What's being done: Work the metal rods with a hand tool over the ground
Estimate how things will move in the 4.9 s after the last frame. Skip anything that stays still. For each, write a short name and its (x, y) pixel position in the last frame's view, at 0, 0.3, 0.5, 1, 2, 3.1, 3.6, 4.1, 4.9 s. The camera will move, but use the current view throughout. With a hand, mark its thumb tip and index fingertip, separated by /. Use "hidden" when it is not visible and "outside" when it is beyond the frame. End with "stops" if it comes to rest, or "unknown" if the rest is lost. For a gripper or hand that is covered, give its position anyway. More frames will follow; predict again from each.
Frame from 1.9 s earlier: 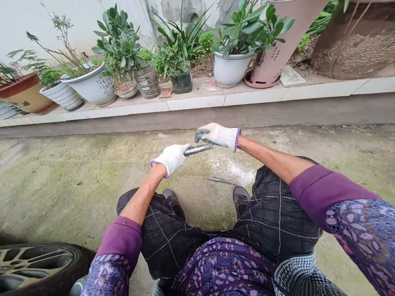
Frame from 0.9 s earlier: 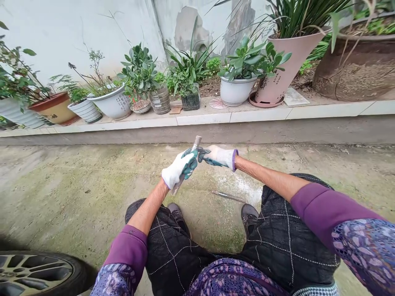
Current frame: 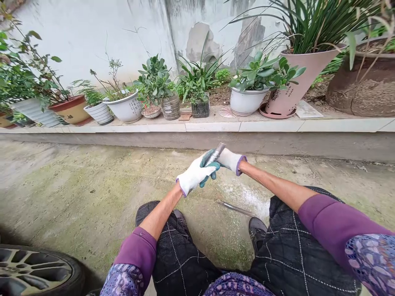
metal rod wound with line: (208, 164) (199, 169) (183, 169) (202, 190) (201, 182) (190, 168) (200, 172) (190, 181) (201, 184)
second metal rod wound with line: (236, 206) (235, 206) (236, 208) (239, 216) (234, 216) (228, 209) (237, 204) (218, 206) (221, 214)
left hand: (221, 169)/(219, 156) (212, 166)/(213, 159) (196, 164)/(197, 158) (207, 192)/(207, 193) (203, 185)/(207, 184) (195, 169)/(197, 170) (204, 172)/(205, 172) (193, 183)/(195, 183) (203, 185)/(205, 185)

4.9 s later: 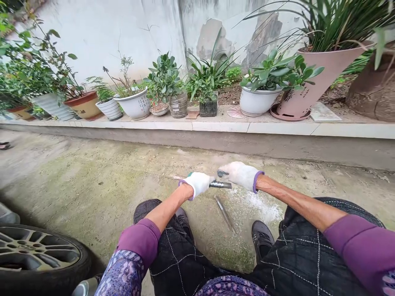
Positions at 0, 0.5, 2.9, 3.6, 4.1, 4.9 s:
metal rod wound with line: (205, 183) (188, 168) (194, 164) (195, 157) (208, 160) (199, 152)
second metal rod wound with line: (224, 213) (224, 215) (227, 211) (228, 207) (216, 198) (215, 198)
left hand: (207, 184)/(209, 184) (195, 168)/(197, 169) (201, 164)/(203, 164) (201, 156)/(203, 156) (211, 160)/(211, 160) (208, 155)/(208, 153)
right hand: (223, 176)/(221, 179) (210, 177)/(208, 179) (216, 170)/(214, 172) (220, 166)/(218, 169) (224, 163)/(222, 166) (224, 156)/(221, 159)

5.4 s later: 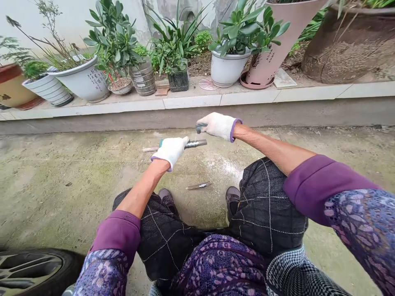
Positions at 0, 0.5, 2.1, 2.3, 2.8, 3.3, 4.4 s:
metal rod wound with line: (177, 146) (172, 139) (174, 138) (177, 145) (178, 138) (173, 147) (184, 146)
second metal rod wound with line: (197, 187) (193, 173) (194, 172) (199, 171) (198, 166) (199, 166) (201, 162)
left hand: (181, 146)/(184, 145) (177, 137)/(178, 136) (179, 137)/(181, 137) (181, 145)/(183, 144) (181, 137)/(182, 135) (178, 147)/(179, 148) (186, 145)/(186, 146)
right hand: (200, 131)/(199, 135) (192, 143)/(192, 147) (189, 147)/(190, 150) (198, 140)/(198, 141) (192, 142)/(192, 144) (194, 139)/(193, 142) (196, 132)/(194, 136)

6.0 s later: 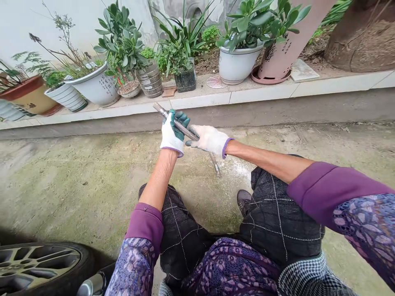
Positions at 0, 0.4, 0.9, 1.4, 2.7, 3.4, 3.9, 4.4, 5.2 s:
metal rod wound with line: (177, 123) (187, 116) (191, 119) (192, 120) (219, 151) (213, 108) (211, 118) (210, 128) (219, 164)
second metal rod wound with line: (215, 163) (208, 164) (203, 160) (202, 163) (206, 166) stops
left hand: (179, 107)/(182, 110) (174, 112)/(176, 117) (179, 114)/(178, 117) (183, 112)/(184, 117) (198, 162)/(198, 162) (196, 149)/(199, 148) (195, 160)/(201, 160) (201, 149)/(201, 148) (198, 164)/(202, 163)
right hand: (188, 142)/(189, 134) (197, 125)/(195, 126) (201, 128)/(199, 131) (198, 126)/(199, 132) (215, 157)/(221, 155) (213, 116)/(216, 119) unknown

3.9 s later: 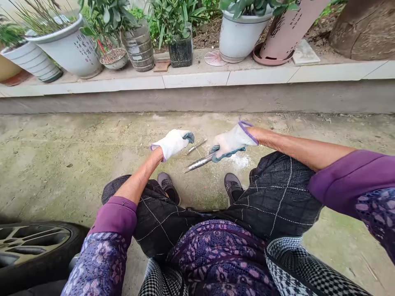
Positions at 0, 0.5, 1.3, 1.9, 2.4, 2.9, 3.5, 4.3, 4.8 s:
metal rod wound with line: (207, 98) (205, 109) (211, 148) (197, 103) (200, 88) (196, 96) (191, 104) (205, 133) (199, 116)
second metal rod wound with line: (196, 147) (199, 148) (198, 147) (205, 154) (200, 147) (201, 155) (203, 153) (197, 155) hidden
left hand: (187, 143)/(194, 143) (194, 131)/(194, 130) (190, 146)/(195, 146) (187, 125)/(190, 123) (180, 131)/(183, 130) (184, 137)/(187, 137) (179, 131)/(184, 128) (187, 143)/(189, 142) unknown

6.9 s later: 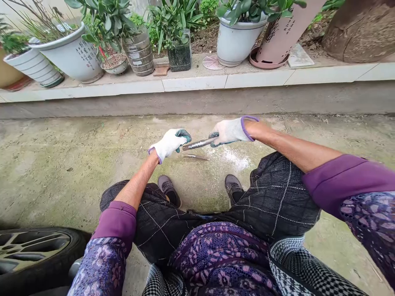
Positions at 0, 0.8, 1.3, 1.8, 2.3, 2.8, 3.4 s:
metal rod wound with line: (207, 141) (188, 115) (203, 142) (193, 118) (191, 124) (206, 128) (184, 120)
second metal rod wound with line: (195, 157) (196, 156) (194, 170) (192, 173) (192, 170) (193, 168) (186, 171)
left hand: (188, 141)/(190, 141) (182, 130)/(186, 128) (183, 136)/(186, 135) (182, 132)/(183, 131) (180, 129)/(180, 128) (187, 138)/(189, 137) (178, 129)/(179, 128)
right hand: (210, 146)/(213, 144) (192, 125)/(192, 123) (207, 148)/(208, 145) (196, 125)/(197, 121) (195, 134)/(194, 134) (207, 136)/(208, 134) (189, 131)/(188, 130)

